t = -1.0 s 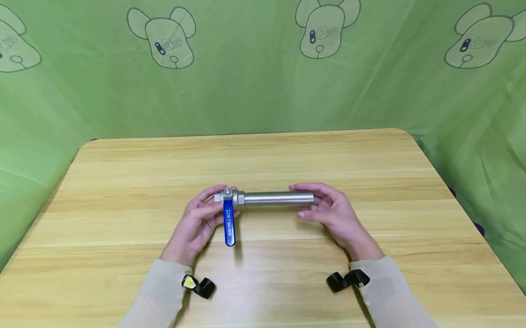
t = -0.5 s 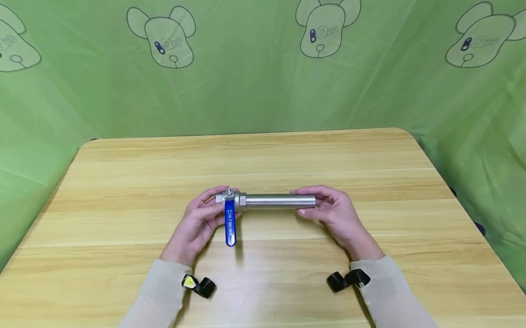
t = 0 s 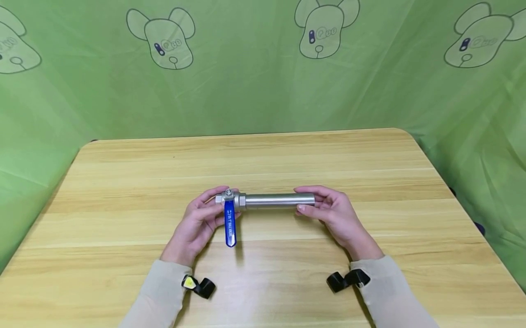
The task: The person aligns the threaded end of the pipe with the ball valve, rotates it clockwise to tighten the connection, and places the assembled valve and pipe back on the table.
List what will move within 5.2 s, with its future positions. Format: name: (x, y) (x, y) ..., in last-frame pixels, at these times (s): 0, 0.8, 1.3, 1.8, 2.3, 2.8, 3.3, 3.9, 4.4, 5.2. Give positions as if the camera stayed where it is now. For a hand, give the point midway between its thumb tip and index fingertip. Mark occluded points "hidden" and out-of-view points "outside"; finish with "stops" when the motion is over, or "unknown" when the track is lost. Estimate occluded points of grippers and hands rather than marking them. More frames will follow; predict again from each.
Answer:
left hand: (241, 196) (241, 196) (241, 196) (240, 195) (242, 198) (247, 203) (247, 205) (246, 203) (246, 204) (239, 200)

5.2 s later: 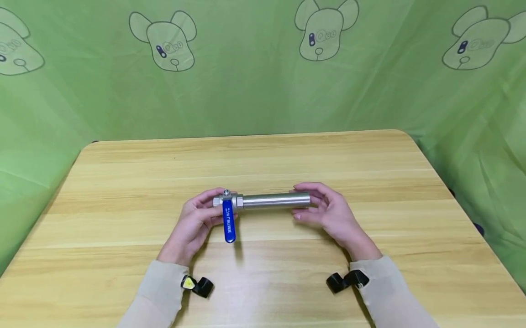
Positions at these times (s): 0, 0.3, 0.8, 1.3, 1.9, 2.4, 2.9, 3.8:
ball valve with blue handle: (228, 201) (229, 202) (230, 201) (230, 201) (235, 198) (237, 198) (237, 201) (237, 195)
left hand: (240, 200) (242, 200) (244, 201) (245, 203) (250, 199) (252, 200) (252, 204) (248, 196)
right hand: (308, 203) (310, 203) (310, 201) (311, 202) (313, 191) (309, 193) (309, 193) (312, 189)

